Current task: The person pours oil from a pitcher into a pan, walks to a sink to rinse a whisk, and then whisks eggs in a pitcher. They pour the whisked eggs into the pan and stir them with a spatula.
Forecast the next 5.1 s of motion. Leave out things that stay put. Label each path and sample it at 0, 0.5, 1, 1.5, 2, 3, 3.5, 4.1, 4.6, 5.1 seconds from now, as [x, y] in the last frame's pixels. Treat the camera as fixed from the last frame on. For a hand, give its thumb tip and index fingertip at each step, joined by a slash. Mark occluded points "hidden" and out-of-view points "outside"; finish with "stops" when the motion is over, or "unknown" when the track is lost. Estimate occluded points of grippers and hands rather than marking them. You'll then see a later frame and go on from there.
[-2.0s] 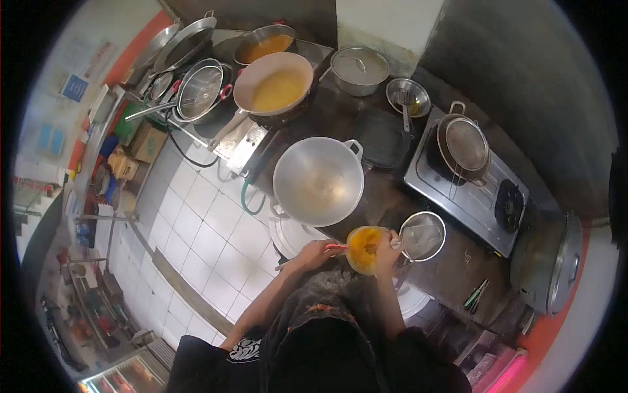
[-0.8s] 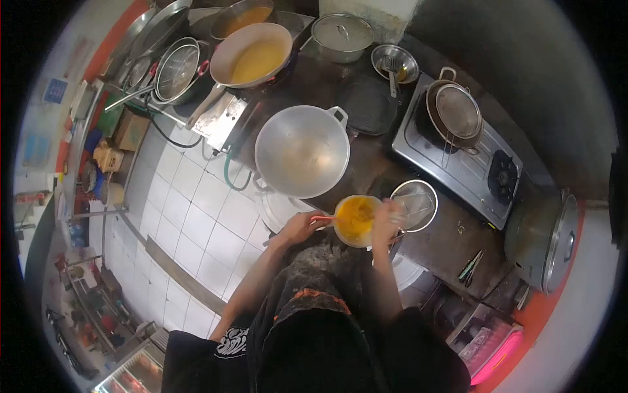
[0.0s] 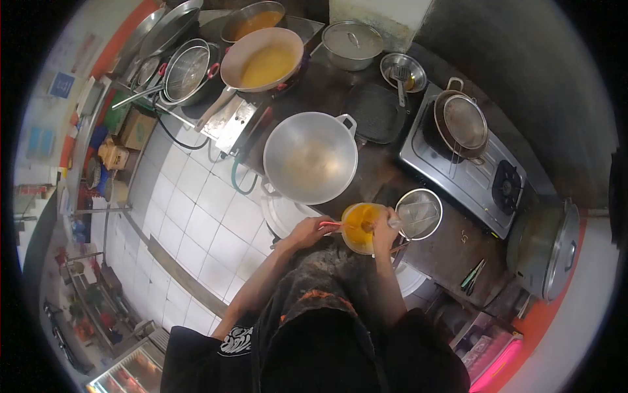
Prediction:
metal whisk: [381, 226] [381, 226] [381, 222] [385, 220] [384, 220] [384, 221] [380, 222] [365, 227] [359, 223] [365, 226]
red spatula with wooden handle: [316, 227] [316, 227] [316, 227] [317, 226] [316, 227] [316, 227] [308, 229] [222, 172] [223, 160] [263, 210]
left hand: [334, 228]/[335, 226] [335, 227]/[335, 225] [335, 227]/[335, 225] [335, 227]/[336, 224] [336, 228]/[336, 225] [335, 227]/[334, 224] [332, 229]/[330, 225] [219, 159]/[223, 161] [226, 156]/[225, 158] [268, 208]/[271, 200]
right hand: [398, 209]/[396, 212] [393, 210]/[395, 211] [391, 209]/[391, 208] [390, 208]/[387, 213] [382, 205]/[380, 206] [397, 212]/[397, 211] [399, 212]/[397, 209] [379, 211]/[377, 219] [371, 209]/[369, 219] [385, 206]/[381, 218]

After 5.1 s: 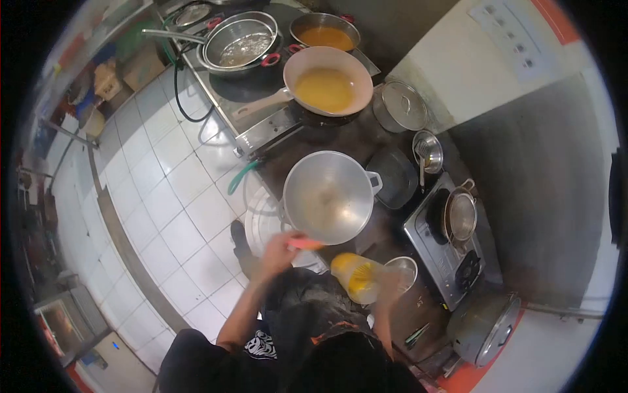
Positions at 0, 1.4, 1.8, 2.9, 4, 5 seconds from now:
translucent plastic pitcher: [356, 276] [358, 276] [358, 279] [174, 160] [272, 53] [293, 41]
metal whisk: [374, 282] [387, 280] [388, 294] [144, 177] [308, 21] [332, 16]
red spatula with wooden handle: [293, 244] [344, 275] [343, 281] [116, 178] [295, 16] [329, 18]
left hand: [302, 244]/[304, 236] [354, 282]/[350, 277] [353, 284]/[341, 280] [135, 165]/[135, 177] [297, 22]/[291, 27] [325, 25]/[313, 22]
right hand: [396, 271]/[390, 279] [388, 272]/[385, 272] [409, 285]/[408, 285] [154, 164]/[157, 180] [321, 9]/[313, 30] [348, 5]/[336, 22]

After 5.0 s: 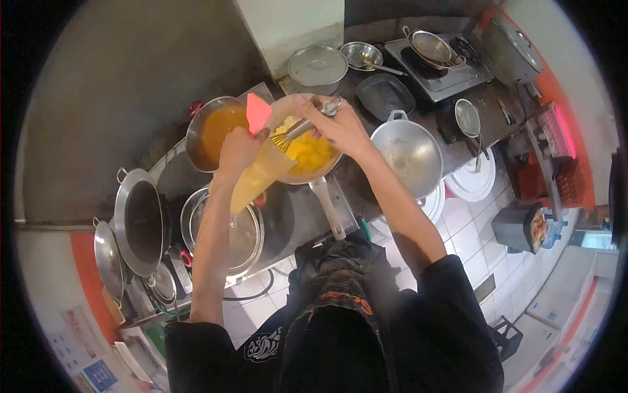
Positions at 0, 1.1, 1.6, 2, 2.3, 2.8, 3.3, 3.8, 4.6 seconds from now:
translucent plastic pitcher: [259, 171] [254, 132] [264, 103] [265, 99] [258, 100] [251, 113] [266, 131] [265, 161] [511, 278]
metal whisk: [304, 124] [371, 116] [395, 121] [394, 125] [395, 130] [395, 130] [385, 132] [297, 168] [531, 302]
red spatula with wooden handle: [252, 126] [290, 102] [317, 80] [316, 79] [307, 79] [291, 87] [259, 103] [243, 236] [487, 294]
left hand: [266, 132]/[251, 146] [315, 105]/[289, 99] [342, 91]/[316, 81] [340, 90]/[316, 80] [332, 92]/[306, 81] [315, 94]/[292, 85] [277, 105]/[259, 115] [237, 209]/[244, 204] [500, 287]/[493, 293]
right hand: [301, 100]/[306, 121] [381, 92]/[359, 106] [396, 111]/[378, 109] [389, 117]/[370, 117] [394, 121]/[376, 120] [388, 122]/[370, 120] [381, 120]/[367, 123] [383, 175]/[372, 147] [514, 305]/[511, 297]

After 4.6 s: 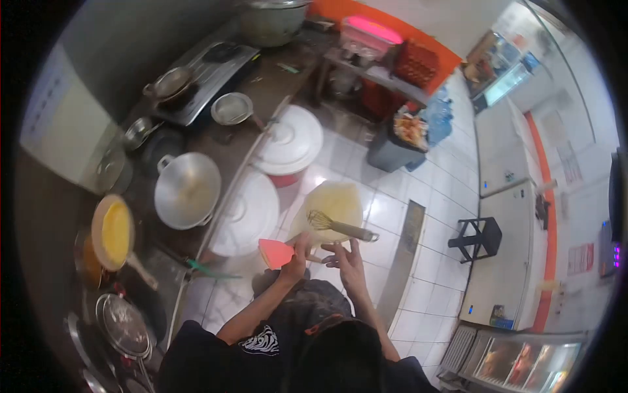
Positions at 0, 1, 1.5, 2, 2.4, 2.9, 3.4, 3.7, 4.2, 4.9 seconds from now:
translucent plastic pitcher: [326, 213] [394, 81] [388, 57] [386, 58] [386, 58] hidden hidden hidden hidden hidden
metal whisk: [341, 227] [407, 74] [396, 50] [397, 44] hidden hidden hidden hidden hidden hidden
red spatula with wooden handle: [291, 255] [350, 97] [307, 172] [361, 198] [329, 216] [224, 242] [116, 214] [109, 222] [108, 242] [103, 246]
left hand: [302, 237]/[307, 247] [359, 95]/[359, 96] [302, 160]/[298, 167] [346, 187]/[344, 193] [321, 212]/[312, 209] [276, 286]/[275, 285] [296, 318]/[299, 319] [262, 346]/[264, 345] [212, 374]/[215, 371] [215, 363]/[220, 361]
right hand: [337, 244]/[341, 233] [404, 86]/[404, 88] [393, 58]/[394, 59] [364, 70]/[365, 70] [324, 166]/[308, 167] [249, 228]/[240, 228] [123, 214]/[120, 208] [112, 225]/[112, 224] [110, 244]/[108, 240] [107, 248]/[105, 243]

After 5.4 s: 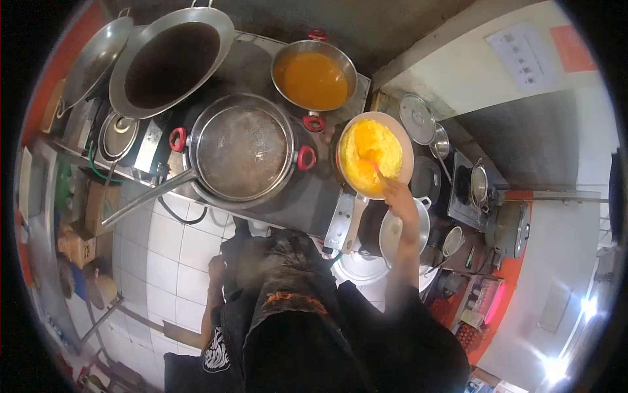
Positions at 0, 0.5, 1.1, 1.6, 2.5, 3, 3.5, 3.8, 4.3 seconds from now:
red spatula with wooden handle: [379, 173] [376, 163] [382, 164] [390, 174] [391, 144] [392, 170] [389, 173] [392, 167] [406, 166]
left hand: [224, 261]/[224, 257] [198, 233]/[199, 233] [214, 240]/[214, 235] [215, 234]/[214, 230] [221, 240]/[220, 242] [223, 241]/[224, 244] [220, 240]/[219, 242] [220, 240]/[219, 242] [214, 235]/[216, 236]
right hand: [385, 189]/[381, 173] [379, 177]/[376, 168] [380, 180]/[380, 168] [391, 187]/[390, 174] [397, 156]/[395, 152] [394, 193]/[393, 175] [390, 190]/[389, 174] [393, 187]/[391, 172] [408, 182]/[407, 175]

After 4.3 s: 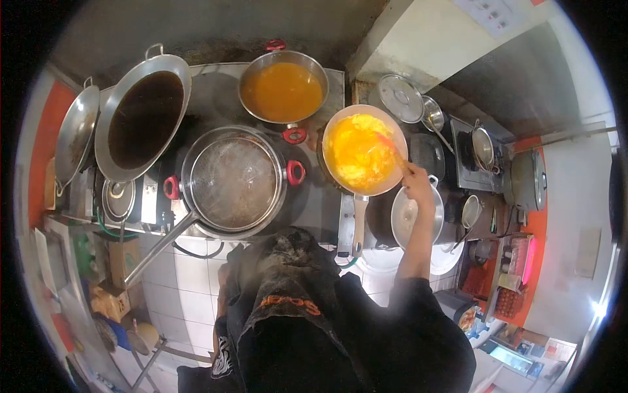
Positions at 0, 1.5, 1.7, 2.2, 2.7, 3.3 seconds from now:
red spatula with wooden handle: [396, 154] [386, 165] [374, 158] [404, 151] [370, 168] [381, 170]
right hand: [402, 170]/[400, 163] [392, 176]/[386, 162] [389, 171]/[382, 158] [405, 163]/[402, 162] [383, 176]/[378, 166] [389, 183]/[383, 171]

